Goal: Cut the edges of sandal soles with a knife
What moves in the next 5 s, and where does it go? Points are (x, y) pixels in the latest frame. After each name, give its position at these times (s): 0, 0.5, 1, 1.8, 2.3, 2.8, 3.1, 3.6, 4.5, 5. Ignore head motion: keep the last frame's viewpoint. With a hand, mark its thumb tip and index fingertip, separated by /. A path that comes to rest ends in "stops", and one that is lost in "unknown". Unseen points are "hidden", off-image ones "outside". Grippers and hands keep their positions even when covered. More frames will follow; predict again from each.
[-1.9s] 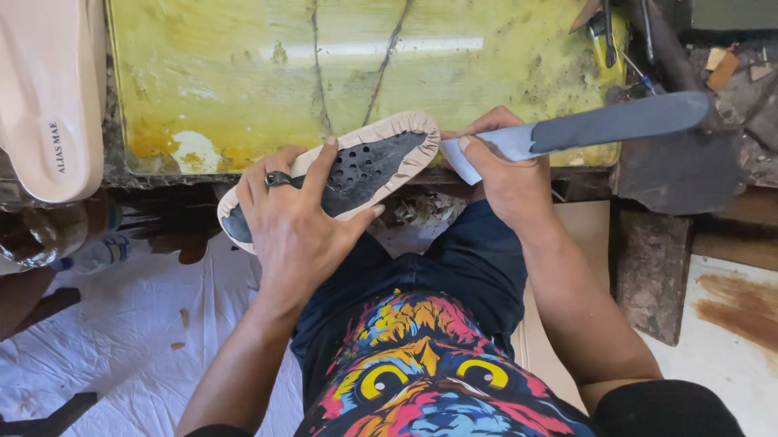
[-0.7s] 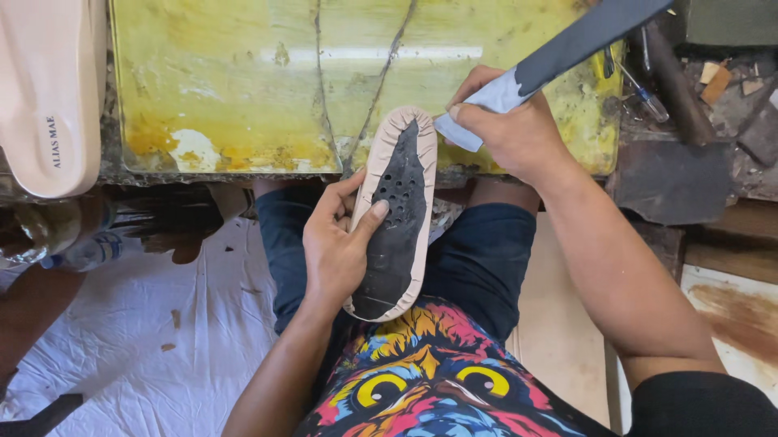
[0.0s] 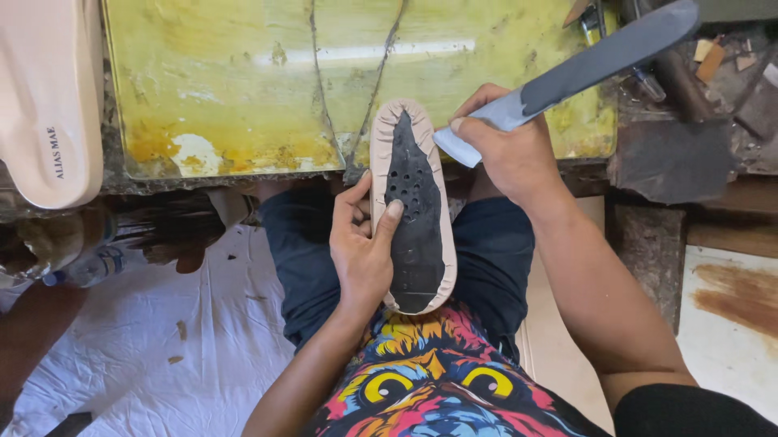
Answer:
broad-bladed knife with black handle: (562, 83) (557, 63) (564, 146) (696, 197) (689, 199) (693, 225) (690, 237) (535, 177) (749, 81) (763, 62)
beige sandal sole with black underside: (411, 206) (414, 180) (418, 183) (378, 159) outside outside outside stops
left hand: (394, 207)/(367, 177) (390, 185)/(369, 156) (391, 190)/(369, 164) (345, 154)/(324, 106) outside outside outside (560, 245)/(567, 217) (335, 228)/(295, 208) (308, 201)/(266, 206)
right hand: (458, 127)/(455, 121) (452, 106)/(451, 107) (452, 153)/(447, 145) (615, 158)/(616, 154) (620, 161)/(618, 158) (630, 183)/(622, 180) (619, 184)/(611, 179) (525, 102)/(546, 73) (748, 100)/(773, 67) outside/(774, 50)

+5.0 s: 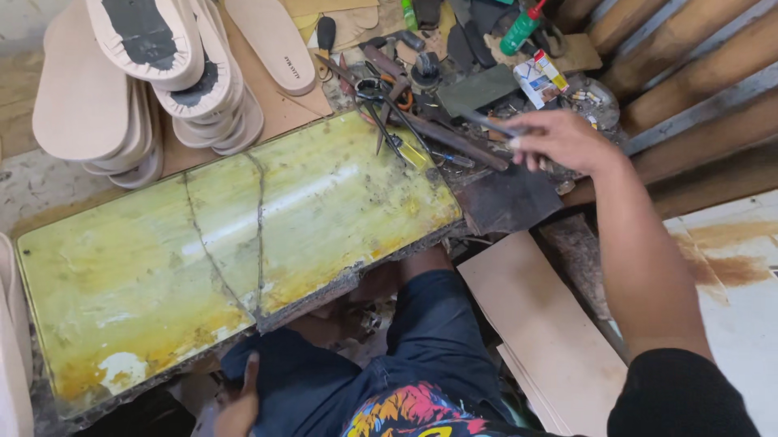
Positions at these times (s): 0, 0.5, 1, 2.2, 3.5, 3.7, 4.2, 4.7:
broad-bladed knife with black handle: (501, 129) (529, 126) (521, 284) (540, 231) (334, 284) (388, 243) (452, 211) (464, 216)
beige sandal sole with black underside: (10, 352) (10, 352) (10, 352) (10, 352) (10, 352) (10, 352) outside (57, 354)
left hand: (254, 358)/(221, 379) (245, 364)/(214, 373) (235, 368)/(228, 355) (277, 365)/(275, 354) (398, 338)/(410, 324) (318, 421)/(324, 364) outside unknown
right hand: (519, 139)/(504, 120) (536, 124)/(532, 113) (537, 293)/(528, 274) (543, 248)/(526, 253) (297, 290)/(296, 252) (387, 252)/(371, 224) (436, 204)/(437, 209) (445, 209)/(436, 214)

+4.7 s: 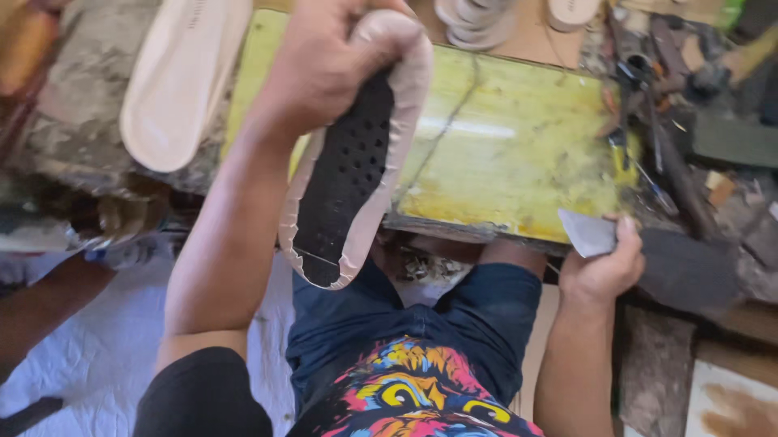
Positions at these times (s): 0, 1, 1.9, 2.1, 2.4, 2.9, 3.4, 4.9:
broad-bladed knife with black handle: (644, 246) outside (768, 318) (758, 315) (747, 307) (715, 319) (600, 128) (604, 176)
beige sandal sole with black underside: (257, 118) (445, 180) (422, 138) (421, 116) (449, 132) (422, 196) (416, 209) (430, 217)
right hand: (629, 227)/(614, 224) (777, 274)/(767, 283) (726, 285)/(717, 285) (725, 283)/(717, 278) (749, 288)/(729, 283) (668, 282)/(659, 280) (533, 134)/(521, 141) (532, 171)/(526, 173)

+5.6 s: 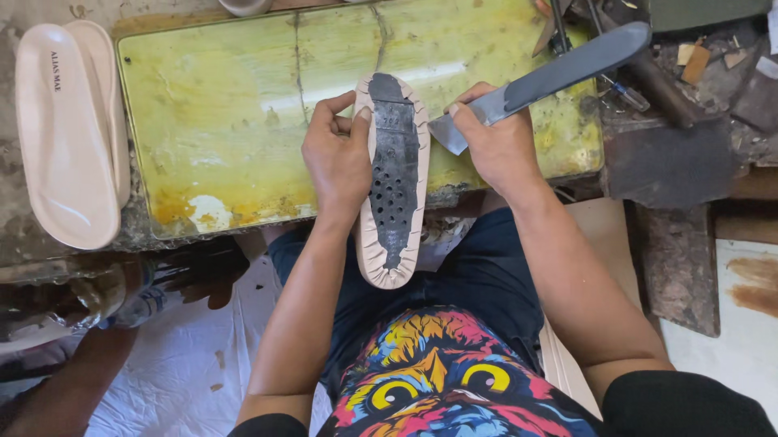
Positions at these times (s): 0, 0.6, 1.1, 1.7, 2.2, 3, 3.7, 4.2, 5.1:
broad-bladed knife with black handle: (535, 87) (541, 118) (510, 74) (634, 145) (638, 218) (619, 196) (449, 59) (463, 81) (527, 162)
beige sandal sole with black underside: (391, 180) (392, 178) (394, 150) (367, 141) (355, 218) (351, 116) (355, 121) (357, 126) (360, 136)
left hand: (363, 113)/(355, 98) (354, 113)/(342, 95) (338, 108)/(324, 86) (298, 124)/(272, 106) (336, 263)/(281, 182) (347, 113)/(329, 101) (345, 105)/(324, 93) (346, 106)/(325, 93) (337, 116)/(316, 101)
right hand: (457, 107)/(456, 113) (464, 133)/(461, 134) (441, 95)/(445, 99) (566, 125)/(565, 120) (592, 199)/(583, 194) (542, 183)/(531, 177) (391, 83)/(395, 84) (409, 111)/(410, 118) (434, 173)/(436, 175)

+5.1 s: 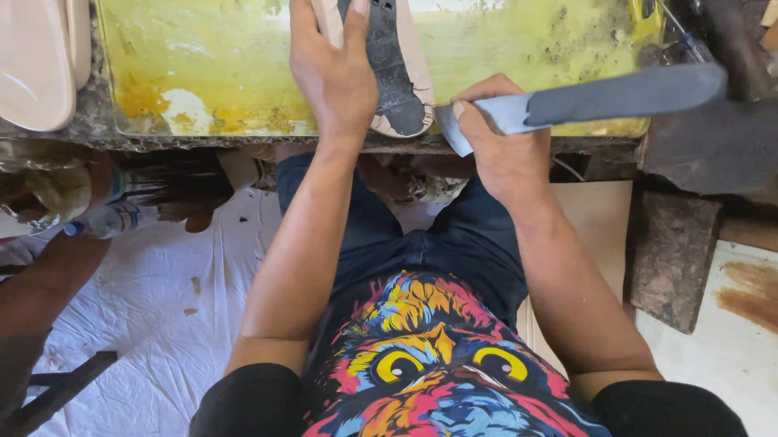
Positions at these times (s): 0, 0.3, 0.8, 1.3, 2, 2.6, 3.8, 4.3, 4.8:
broad-bladed knife with black handle: (574, 103) (564, 134) (581, 34) (574, 63) (584, 78) (580, 89) (642, 264) (626, 296) (592, 211)
beige sandal sole with black underside: (379, 42) (362, 31) (311, 11) (303, 8) (313, 17) (304, 10) (349, 37) (339, 62) (339, 62)
left hand: (356, 8)/outside (341, 13)/outside (307, 26)/(283, 22) (322, 34)/(261, 35) (322, 37)/(276, 27) (322, 36)/(272, 27) (335, 7)/outside (569, 344)/(586, 322) (547, 265)/(555, 262)
right hand: (460, 103)/(461, 105) (462, 117)/(457, 117) (466, 60)/(468, 64) (452, 76)/(449, 73) (481, 62)/(482, 65) (472, 74)/(474, 76) (592, 222)/(588, 213) (605, 212)/(610, 204) (598, 231)/(559, 220)

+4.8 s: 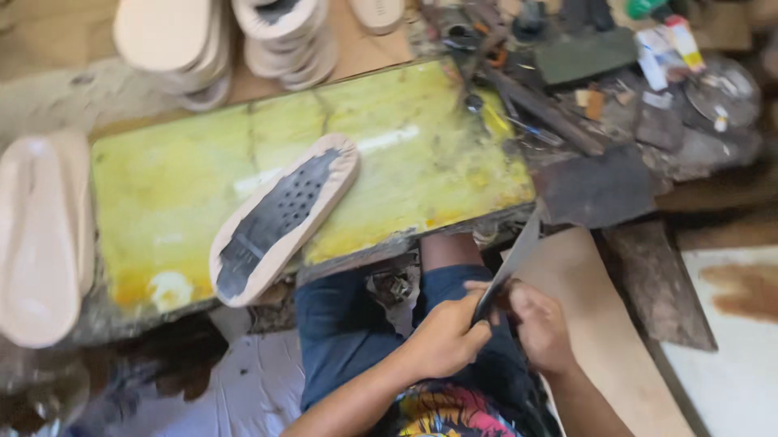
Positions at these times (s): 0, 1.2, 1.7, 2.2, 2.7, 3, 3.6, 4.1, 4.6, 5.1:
broad-bladed knife with black handle: (504, 269) (641, 62) (618, 109) (678, 189) (697, 233) (626, 264) (623, 269) (614, 262) (594, 301) (557, 337)
right hand: (517, 284)/(488, 283) (631, 94)/(649, 65) (610, 104)/(604, 112) (667, 196)/(686, 168) (685, 245)/(708, 231) (633, 270)/(609, 260) (621, 266)/(605, 265) (587, 275)/(597, 235) (590, 307)/(584, 301) (557, 327)/(543, 327)

